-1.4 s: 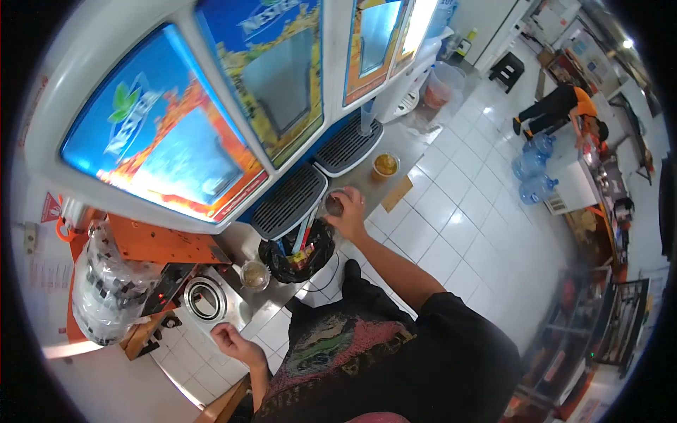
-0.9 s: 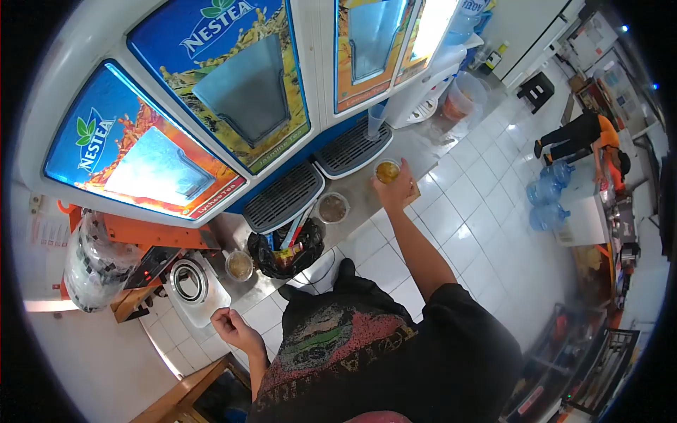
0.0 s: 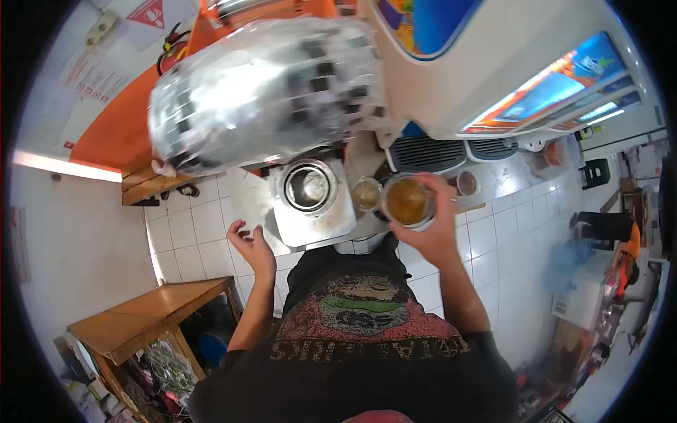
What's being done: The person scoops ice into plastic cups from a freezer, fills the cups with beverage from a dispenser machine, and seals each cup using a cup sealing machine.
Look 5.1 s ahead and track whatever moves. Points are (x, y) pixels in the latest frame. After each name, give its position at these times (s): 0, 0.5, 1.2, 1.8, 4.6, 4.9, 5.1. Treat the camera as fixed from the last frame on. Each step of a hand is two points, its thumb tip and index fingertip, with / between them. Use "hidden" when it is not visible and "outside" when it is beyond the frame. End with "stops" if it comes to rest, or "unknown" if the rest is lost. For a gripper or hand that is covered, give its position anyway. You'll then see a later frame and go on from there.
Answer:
plastic cup of amber tea: (407, 201) (302, 188) (310, 187) (310, 187) hidden hidden hidden
metal sliding cup tray: (313, 201) (313, 201) (312, 203) (316, 209) (301, 166) stops
bulky roll of silvery sealing film: (264, 95) (264, 95) (281, 93) (236, 48) (268, 92) stops
left hand: (257, 228)/(242, 221) (218, 219)/(204, 212) (266, 188)/(219, 139) (228, 112)/(218, 16) (292, 160)/(306, 164) unknown
right hand: (400, 221)/(422, 178) (298, 209)/(303, 174) (338, 228)/(365, 222) (339, 249)/(341, 245) unknown

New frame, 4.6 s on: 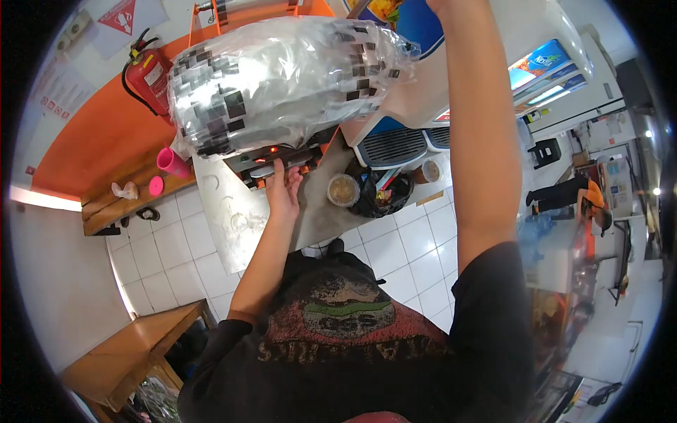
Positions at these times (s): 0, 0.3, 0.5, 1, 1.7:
sealer lever with black grip: hidden hidden outside outside (406, 152)

